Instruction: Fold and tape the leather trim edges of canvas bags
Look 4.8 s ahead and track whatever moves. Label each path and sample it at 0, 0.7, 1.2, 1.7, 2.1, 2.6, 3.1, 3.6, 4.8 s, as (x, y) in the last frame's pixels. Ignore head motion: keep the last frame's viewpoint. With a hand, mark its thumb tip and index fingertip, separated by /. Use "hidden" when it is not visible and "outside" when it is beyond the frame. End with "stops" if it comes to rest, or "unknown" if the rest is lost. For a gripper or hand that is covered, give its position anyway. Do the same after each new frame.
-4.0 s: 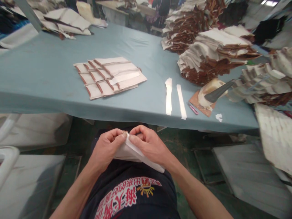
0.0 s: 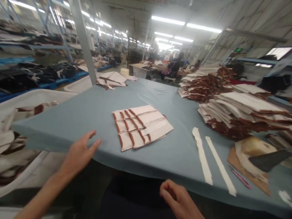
cream canvas bag with brown leather trim: (129, 135) (128, 136) (121, 141) outside outside outside outside outside outside
right hand: (161, 188)/(162, 197) (141, 146)/(144, 140) (146, 141)/(145, 143) (151, 152)/(151, 146) outside outside outside outside outside

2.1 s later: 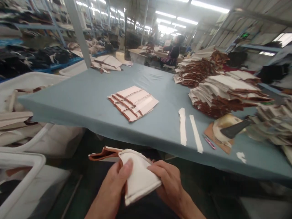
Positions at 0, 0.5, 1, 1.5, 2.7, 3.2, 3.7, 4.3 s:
cream canvas bag with brown leather trim: (132, 173) (157, 182) (152, 176) (137, 166) (137, 164) (134, 165) (149, 179) (138, 163)
left hand: (127, 158)/(134, 166) (140, 166)/(140, 161) (142, 173)/(145, 174) (143, 174)/(142, 183) (144, 169)/(150, 175) (145, 170)/(147, 180) (148, 170)/(143, 185) (143, 163)/(143, 168)
right hand: (153, 174)/(146, 173) (177, 185)/(169, 183) (172, 185)/(164, 183) (145, 178)/(151, 176) (147, 167)/(147, 168) (148, 164)/(148, 172) (144, 172)/(147, 172) (144, 168)/(146, 166)

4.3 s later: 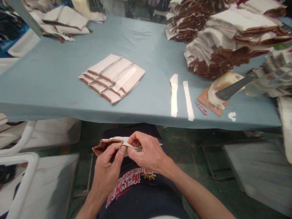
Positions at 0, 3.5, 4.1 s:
cream canvas bag with brown leather trim: (122, 147) (101, 141) (127, 149)
white fabric tape strip: (125, 79) (118, 97) (129, 139)
left hand: (125, 148)/(128, 150) (105, 131)/(105, 133) (130, 135)/(127, 142)
right hand: (129, 150)/(130, 148) (114, 91)/(116, 96) (124, 129)/(123, 133)

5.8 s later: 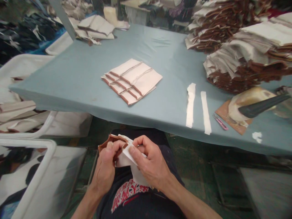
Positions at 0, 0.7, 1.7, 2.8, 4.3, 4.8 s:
cream canvas bag with brown leather trim: (123, 155) (121, 154) (123, 152) (127, 160) (140, 164) (138, 159)
white fabric tape strip: (136, 167) (134, 168) (136, 168) (137, 176) (136, 202) (136, 192)
left hand: (117, 139)/(131, 153) (120, 148)/(130, 156) (125, 153)/(130, 162) (123, 154)/(127, 164) (123, 160)/(135, 165) (125, 156)/(139, 164)
right hand: (128, 147)/(131, 151) (127, 148)/(131, 152) (129, 151)/(135, 156) (135, 151)/(134, 148) (132, 168)/(140, 168) (140, 159)/(139, 166)

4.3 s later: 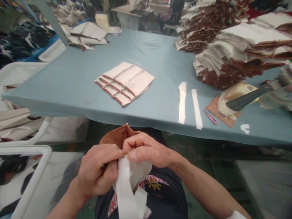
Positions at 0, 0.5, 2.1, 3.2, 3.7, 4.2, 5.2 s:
cream canvas bag with brown leather trim: (130, 158) (129, 154) (125, 153) (123, 168) (125, 185) (130, 186) (137, 176)
white fabric tape strip: (125, 192) (126, 183) (125, 180) (108, 195) (100, 187) (93, 181) hidden
left hand: (115, 156)/(125, 158) (116, 153)/(129, 158) (124, 143)/(116, 167) (109, 167)/(95, 188) unknown
right hand: (121, 161)/(130, 161) (131, 154)/(130, 161) (123, 153)/(133, 156) (136, 160)/(139, 149) (137, 161)/(145, 153) (127, 183)/(145, 161) (139, 153)/(146, 158)

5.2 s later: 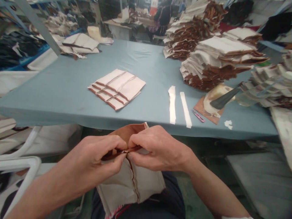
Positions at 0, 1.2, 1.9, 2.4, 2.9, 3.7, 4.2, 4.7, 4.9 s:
cream canvas bag with brown leather trim: (130, 173) (139, 163) (135, 173) (115, 148) (113, 173) (99, 174) (110, 168) (121, 162) (133, 157)
white fabric tape strip: hidden hidden hidden hidden hidden hidden hidden (75, 177) (95, 149)
left hand: (120, 151)/(122, 160) (121, 159)/(125, 150) (126, 152)/(121, 165) (115, 160)/(97, 177) (91, 159)/(72, 180) (106, 137)/(91, 153) unknown
right hand: (131, 153)/(138, 157) (140, 158)/(141, 155) (130, 162)/(133, 158) (114, 171)/(128, 162) (118, 167)/(133, 152) (107, 156)/(114, 155) (119, 126)/(108, 125) (133, 146)/(135, 148) (137, 147)/(139, 150)

